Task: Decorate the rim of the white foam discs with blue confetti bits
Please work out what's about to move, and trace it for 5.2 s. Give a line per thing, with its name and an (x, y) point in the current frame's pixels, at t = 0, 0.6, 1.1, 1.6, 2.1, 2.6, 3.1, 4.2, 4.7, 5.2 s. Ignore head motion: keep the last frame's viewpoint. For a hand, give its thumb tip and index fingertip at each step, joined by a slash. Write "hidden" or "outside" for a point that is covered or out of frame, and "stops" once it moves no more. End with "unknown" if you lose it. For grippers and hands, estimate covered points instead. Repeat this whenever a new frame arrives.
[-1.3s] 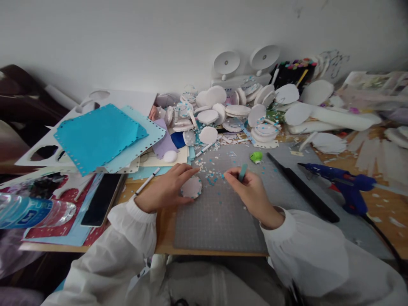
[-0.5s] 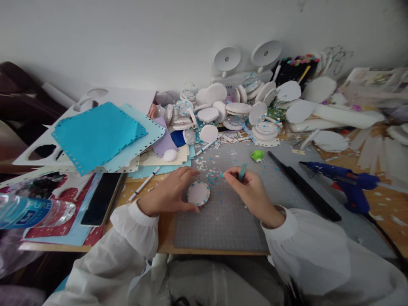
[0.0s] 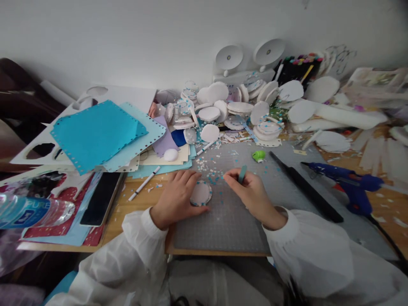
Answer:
white foam disc with blue confetti rim: (201, 193) (200, 188) (203, 192) (193, 179) stops
teal tweezers: (242, 175) (241, 177) (239, 177) (237, 179) (229, 192) (227, 204) (254, 175) (233, 189) (235, 193) (234, 181)
left hand: (210, 210)/(203, 176) (209, 201)/(202, 170) (207, 214)/(210, 174) (204, 202)/(196, 169) (209, 202)/(213, 202) (207, 200)/(210, 205) (206, 199)/(210, 202) (202, 202)/(209, 201) (200, 201)/(208, 198) (206, 204)/(213, 203)
right hand: (225, 176)/(225, 180) (223, 178)/(223, 182) (221, 180)/(221, 185) (219, 182)/(220, 185) (212, 195)/(213, 201) (212, 200)/(209, 201) (252, 162)/(233, 178) (224, 192)/(226, 191) (224, 198)/(223, 195) (229, 183)/(232, 183)

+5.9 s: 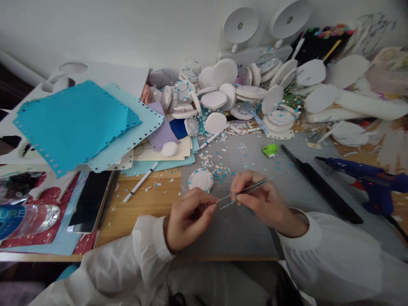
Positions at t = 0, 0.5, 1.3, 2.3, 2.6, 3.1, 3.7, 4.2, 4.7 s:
teal tweezers: (244, 192) (246, 196) (256, 181) (248, 189) (241, 203) (238, 199) stops
left hand: (214, 209)/(221, 204) (213, 203)/(215, 204) (214, 210)/(215, 211) (212, 259)/(221, 273) (205, 260)/(207, 277) stops
right hand: (237, 195)/(238, 193) (235, 202)/(236, 199) (254, 185)/(249, 183) (233, 196)/(235, 196) (228, 209)/(229, 209) (226, 203)/(228, 206) stops

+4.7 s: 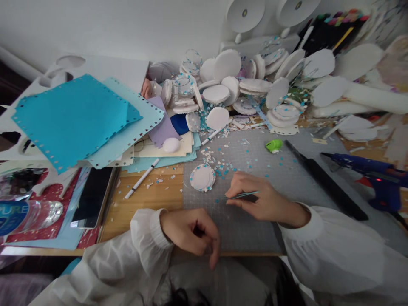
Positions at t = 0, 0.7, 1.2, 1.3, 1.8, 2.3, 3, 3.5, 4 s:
teal tweezers: (241, 196) (242, 192) (240, 198) (240, 197) (241, 194) (255, 185) (256, 190) (253, 184) (251, 187)
left hand: (210, 257)/(210, 272) (206, 255)/(209, 271) (209, 257)/(208, 272) (210, 257)/(208, 272) (208, 255)/(210, 272) (219, 203)/(226, 203) (219, 199)/(220, 201) (219, 202)/(220, 203) (222, 209)/(222, 210)
right hand: (229, 202)/(230, 201) (229, 196)/(230, 198) (229, 203)/(229, 203) (229, 202)/(228, 201) (228, 198)/(231, 201) (244, 191)/(248, 190) (244, 197)/(247, 194) (242, 189)/(245, 188) (240, 192)/(246, 191)

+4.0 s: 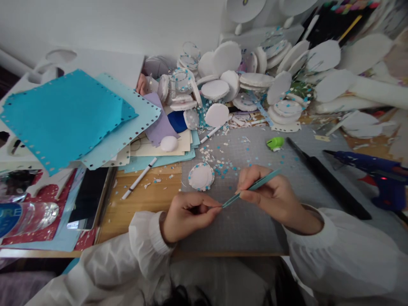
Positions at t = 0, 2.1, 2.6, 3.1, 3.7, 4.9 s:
teal tweezers: (252, 188) (216, 250) (215, 249) (215, 246) (211, 233) (211, 234)
blue hot glue gun: (380, 172) (380, 172) hidden hidden (283, 198) (276, 198)
left hand: (221, 211)/(222, 212) (223, 222)/(201, 234) (225, 226)/(206, 235) (227, 229)/(206, 236) (220, 219)/(202, 228) (221, 221)/(200, 227)

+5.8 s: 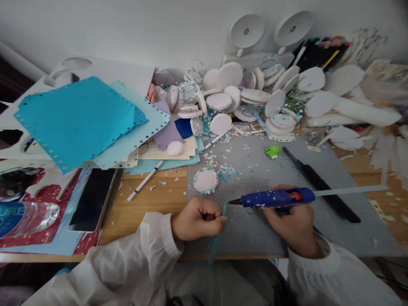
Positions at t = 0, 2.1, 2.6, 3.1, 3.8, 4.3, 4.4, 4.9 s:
teal tweezers: (217, 234) (217, 239) (221, 237) (240, 241) (270, 189) (261, 191) (259, 191) (257, 195)
blue hot glue gun: (279, 200) (360, 183) (357, 181) stops
left hand: (227, 221)/(206, 226) (229, 220)/(205, 225) (230, 213)/(218, 230) (225, 206)/(218, 230) (213, 195)/(214, 159) (219, 211)/(216, 169) (219, 210)/(216, 168) (215, 201)/(217, 170)
right hand: (263, 199)/(269, 196) (345, 195)/(367, 205) (261, 225)/(264, 219) (228, 219)/(235, 233) (252, 181)/(262, 185) (246, 186)/(254, 190) (244, 187)/(253, 190) (242, 190)/(251, 193)

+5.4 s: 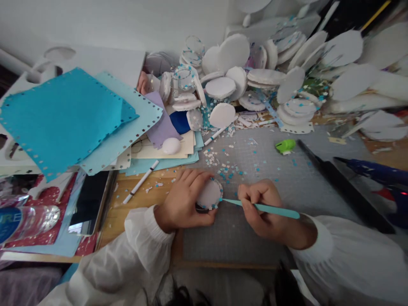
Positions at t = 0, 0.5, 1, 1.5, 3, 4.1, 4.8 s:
teal tweezers: (263, 208) (260, 209) (259, 208) (258, 203) (263, 218) (264, 215) (309, 162)
left hand: (214, 209)/(218, 179) (215, 208)/(216, 178) (217, 210)/(217, 178) (219, 217)/(217, 177) (225, 220)/(216, 178) (223, 214)/(215, 176) (218, 212)/(209, 170)
right hand: (244, 201)/(254, 207) (243, 202)/(252, 208) (241, 201)/(250, 206) (241, 197)/(245, 199) (244, 214)/(242, 213) (246, 208)/(244, 206) (295, 153)/(293, 159)

